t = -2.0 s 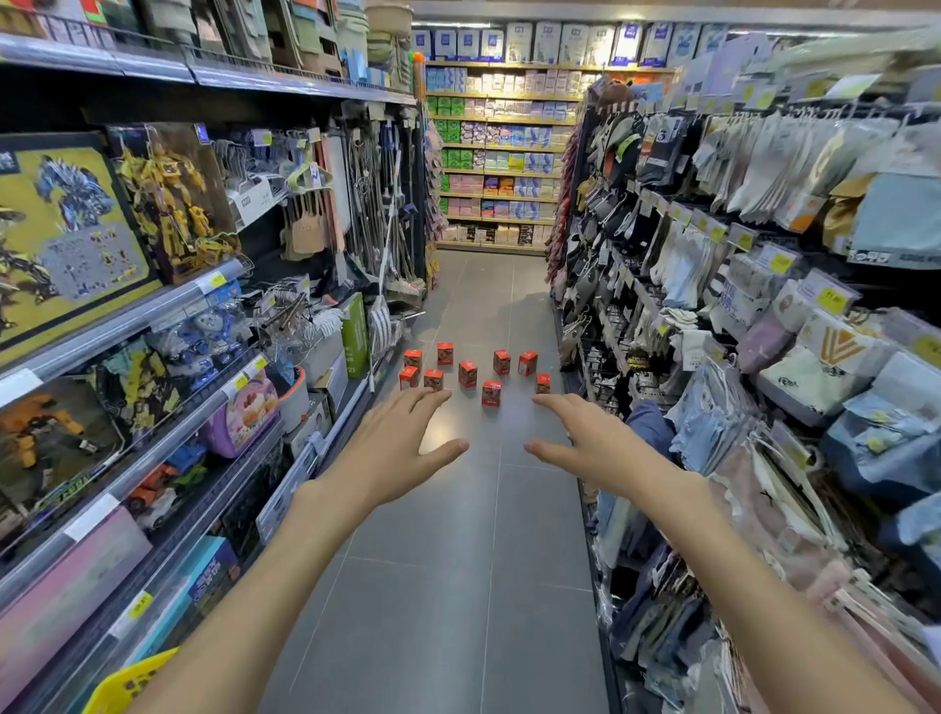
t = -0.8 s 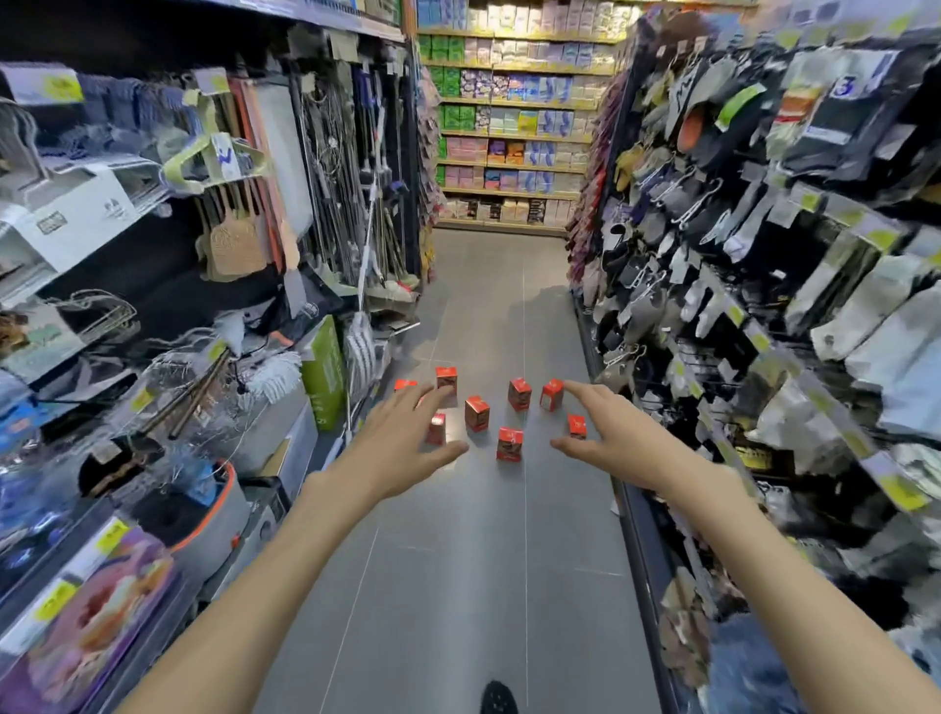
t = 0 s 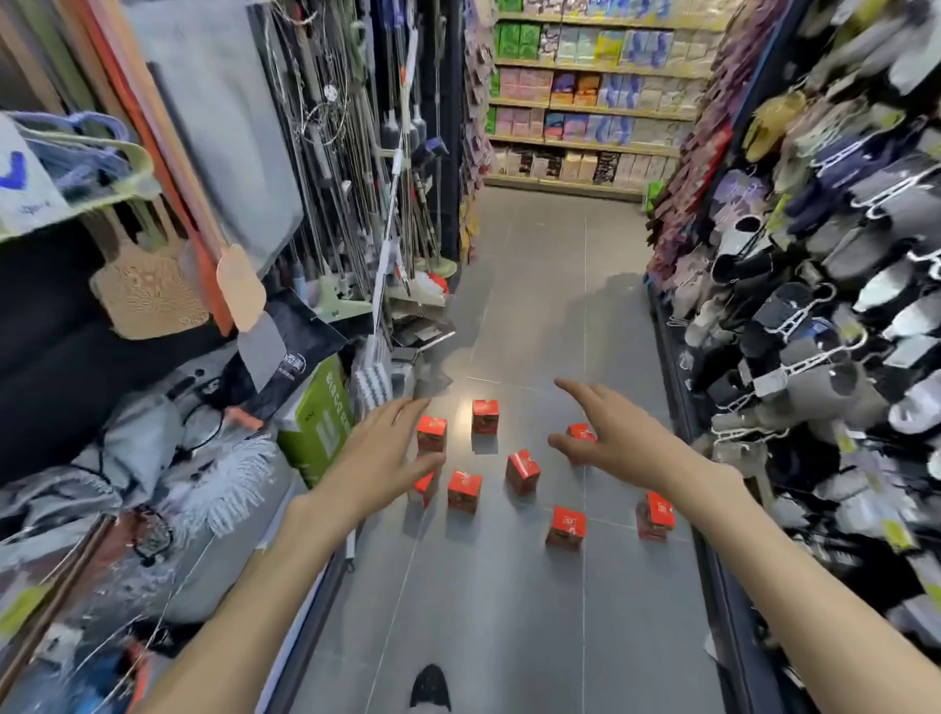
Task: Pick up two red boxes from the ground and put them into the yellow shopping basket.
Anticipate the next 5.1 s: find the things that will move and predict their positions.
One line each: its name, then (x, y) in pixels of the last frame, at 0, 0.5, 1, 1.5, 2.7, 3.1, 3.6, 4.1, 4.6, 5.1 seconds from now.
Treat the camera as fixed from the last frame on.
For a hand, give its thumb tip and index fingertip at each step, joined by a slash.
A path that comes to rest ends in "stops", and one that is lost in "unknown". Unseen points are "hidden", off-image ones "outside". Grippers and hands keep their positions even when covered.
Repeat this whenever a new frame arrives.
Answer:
small red box: (425, 484) (425, 484) (425, 484) (425, 484) (411, 482) (419, 407) (380, 365) outside hidden hidden
small red box: (465, 490) (465, 490) (465, 490) (465, 490) (458, 471) (455, 384) (411, 316) (265, 637) hidden hidden
left hand: (443, 453)/(424, 399) (448, 343)/(440, 316) (440, 369)/(430, 353) (430, 470)/(413, 448) (417, 483)/(402, 466) (424, 408)/(410, 390) (407, 362)/(360, 338) outside unknown
right hand: (550, 435)/(558, 375) (520, 332)/(526, 306) (477, 361)/(477, 343) (457, 456)/(458, 437) (463, 476)/(461, 456) (463, 387)/(454, 365) (429, 320)/(398, 292) (330, 636)/(183, 628) unknown

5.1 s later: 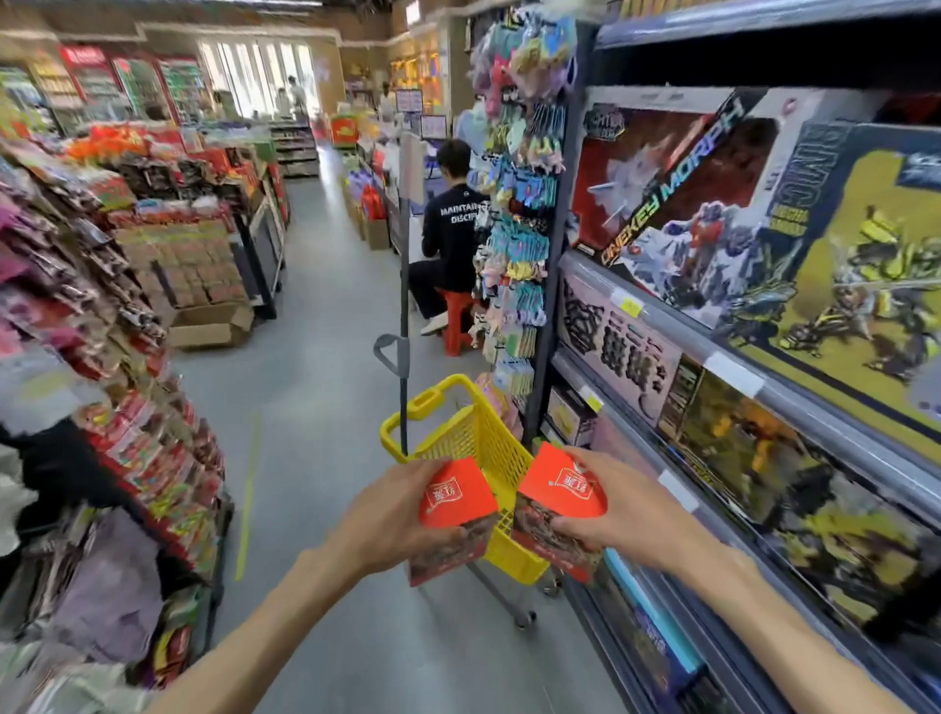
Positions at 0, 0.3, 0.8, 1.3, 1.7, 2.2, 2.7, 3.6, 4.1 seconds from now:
small red box: (454, 515) (469, 414) (499, 408) (496, 460) (495, 473) (491, 469) (491, 466) hidden hidden
small red box: (559, 508) (543, 417) (543, 403) (525, 460) (516, 479) (505, 478) (504, 476) hidden hidden
left hand: (467, 533)/(449, 453) (477, 424)/(472, 379) (498, 416)/(501, 398) (482, 466)/(495, 451) (476, 478)/(498, 462) (474, 470)/(499, 454) (476, 472)/(496, 451) (643, 519)/(694, 504) unknown
right hand: (551, 523)/(563, 446) (532, 423)/(551, 380) (532, 413)/(553, 390) (516, 470)/(532, 451) (508, 493)/(524, 467) (498, 492)/(515, 468) (498, 492)/(511, 470) (672, 545)/(744, 540) unknown

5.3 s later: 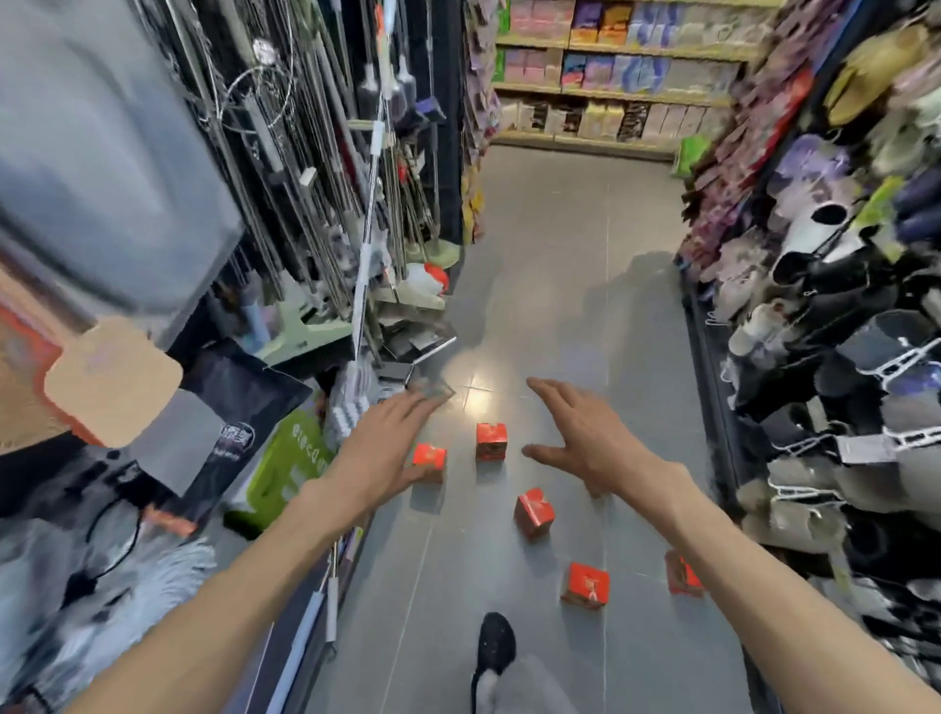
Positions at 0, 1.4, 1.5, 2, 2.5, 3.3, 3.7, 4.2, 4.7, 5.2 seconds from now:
small red box: (428, 462) (435, 462) (435, 461) (438, 446) (440, 387) (368, 322) outside hidden hidden hidden
small red box: (491, 440) (491, 440) (491, 440) (485, 440) (485, 372) (446, 267) (167, 604) hidden hidden hidden
left hand: (436, 472)/(440, 396) (422, 472)/(434, 451) (422, 472)/(434, 449) (433, 462)/(434, 435) (439, 403)/(438, 376) (389, 353)/(342, 309) outside unknown
right hand: (526, 448)/(533, 379) (485, 443)/(485, 420) (488, 442)/(489, 419) (496, 447)/(487, 423) (490, 380)/(488, 356) (456, 281)/(434, 236) (216, 647)/(87, 574) unknown

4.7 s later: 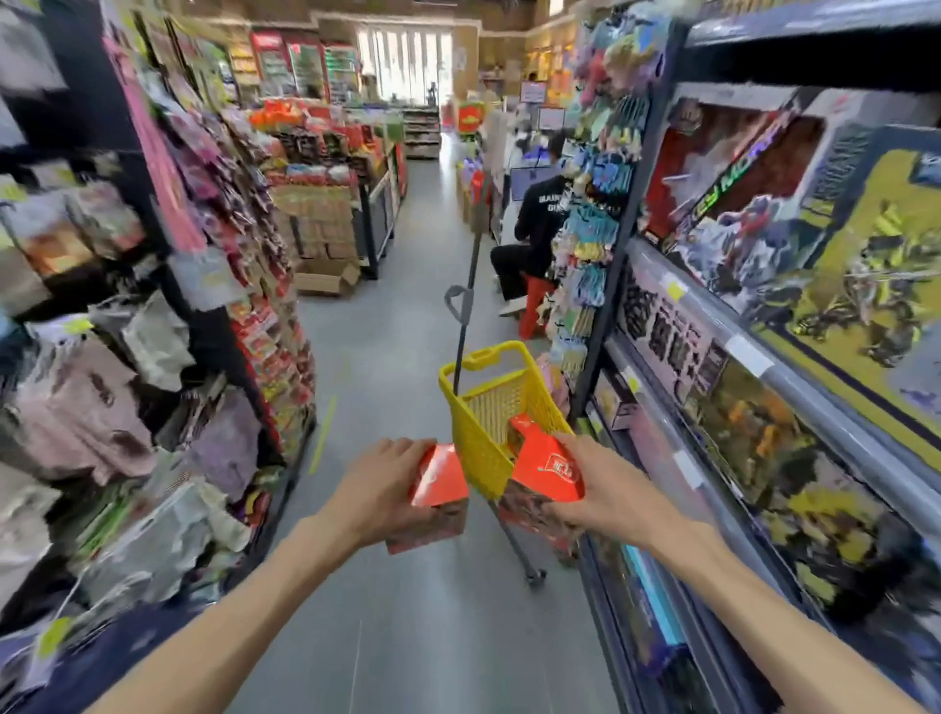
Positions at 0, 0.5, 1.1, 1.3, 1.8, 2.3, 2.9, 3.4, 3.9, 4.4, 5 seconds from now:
small red box: (434, 496) (445, 357) (532, 358) (530, 383) (511, 427) (507, 427) (515, 437) (512, 434) (513, 435) (522, 371) hidden
small red box: (541, 480) (502, 349) (578, 366) (575, 395) (560, 456) (557, 458) (561, 462) (561, 462) (561, 462) hidden hidden
left hand: (454, 515)/(436, 446) (452, 370)/(449, 337) (528, 375)/(534, 360) (512, 398)/(530, 383) (496, 435)/(514, 425) (492, 437)/(511, 425) (498, 444)/(519, 435) (498, 432)/(518, 428) (496, 442)/(515, 425) (569, 420)/(599, 408) (643, 652)/(761, 693)
right hand: (543, 514)/(550, 431) (497, 356)/(515, 320) (561, 362)/(590, 361) (562, 394)/(591, 389) (548, 470)/(572, 452) (545, 470)/(569, 452) (547, 465)/(566, 456) (549, 472)/(566, 462) (548, 474)/(566, 465) (588, 440)/(618, 436) outside

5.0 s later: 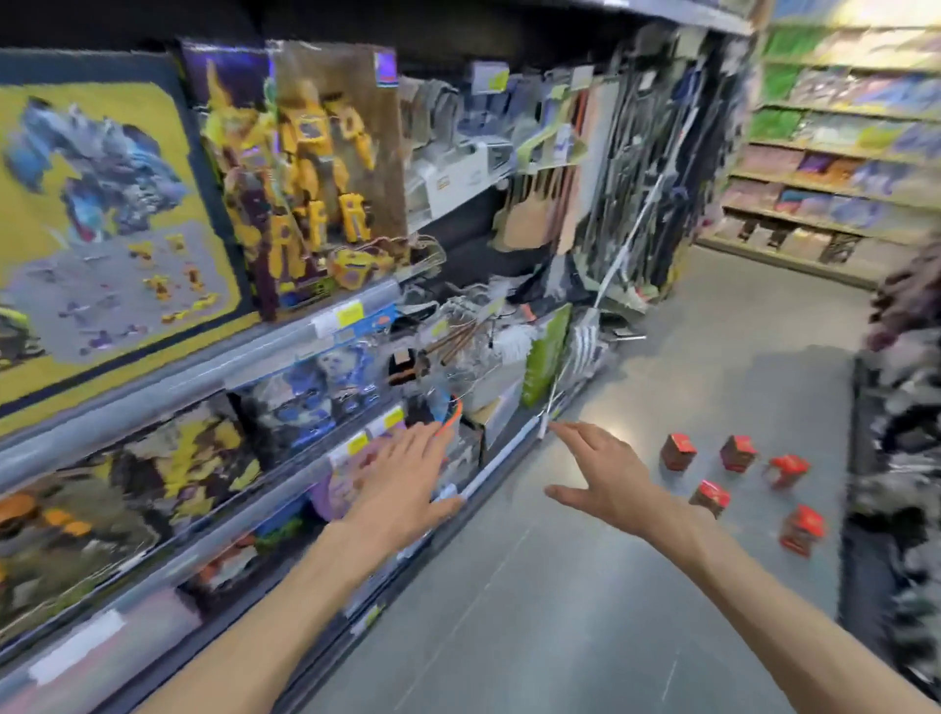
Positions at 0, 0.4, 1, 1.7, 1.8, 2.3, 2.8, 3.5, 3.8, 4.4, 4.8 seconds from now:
small red box: (678, 452) (678, 452) (678, 452) (678, 452) (678, 452) (681, 451) (688, 447) (699, 438) (763, 403) (935, 367) outside
small red box: (709, 499) (709, 499) (709, 499) (709, 499) (709, 499) (709, 499) (709, 499) (727, 473) (801, 425) outside outside
left hand: (467, 495)/(452, 422) (666, 419)/(655, 379) (706, 340)/(710, 316) (727, 360)/(740, 348) (720, 373)/(735, 363) (671, 442)/(699, 442) (684, 438)/(704, 435) (698, 433)/(715, 428) (759, 395)/(782, 389) (910, 346)/outside outside
right hand: (545, 489)/(553, 428) (757, 428)/(775, 389) (776, 343)/(802, 332) (784, 371)/(801, 367) (773, 384)/(789, 383) (714, 458)/(730, 453) (711, 476)/(732, 473) (723, 469)/(741, 463) (792, 415)/(821, 416) (933, 375)/outside (931, 486)/outside

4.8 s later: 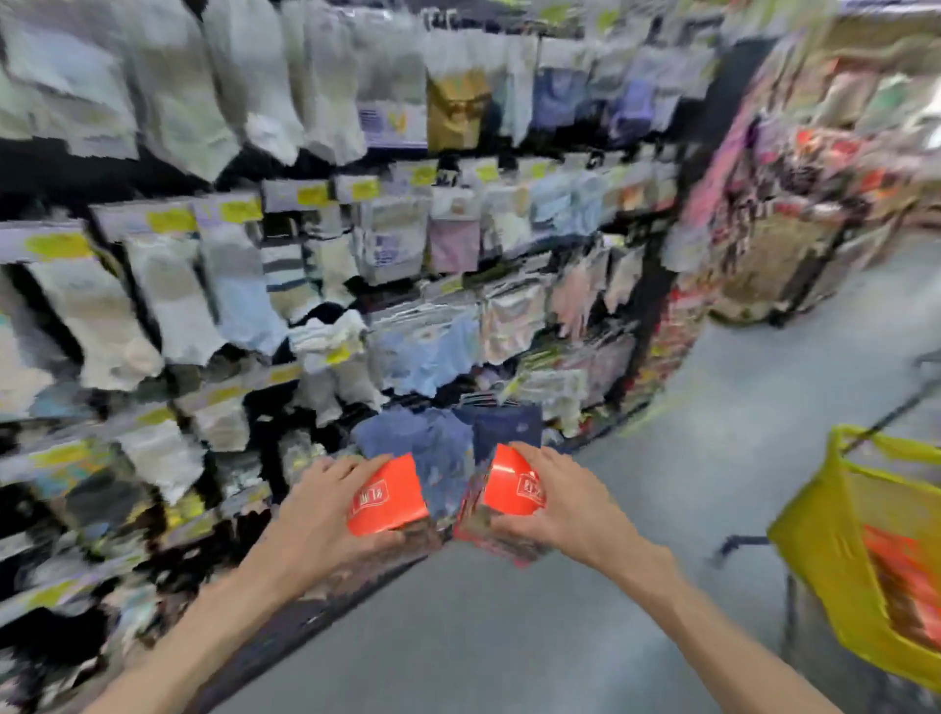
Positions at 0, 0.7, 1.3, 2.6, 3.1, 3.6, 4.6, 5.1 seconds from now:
small red box: (391, 505) (785, 365) outside (890, 580) (891, 572) (922, 561) hidden hidden
small red box: (501, 498) (896, 413) outside (930, 597) (899, 601) (926, 591) hidden hidden
left hand: (408, 536)/(389, 466) (795, 372)/(801, 341) outside (866, 566)/(909, 576) (864, 555)/(901, 561) (908, 557)/outside outside outside
right hand: (491, 526)/(509, 446) (873, 400)/(923, 386) outside (901, 579)/outside (871, 588)/(920, 608) (908, 585)/outside outside (544, 629)/(436, 693)

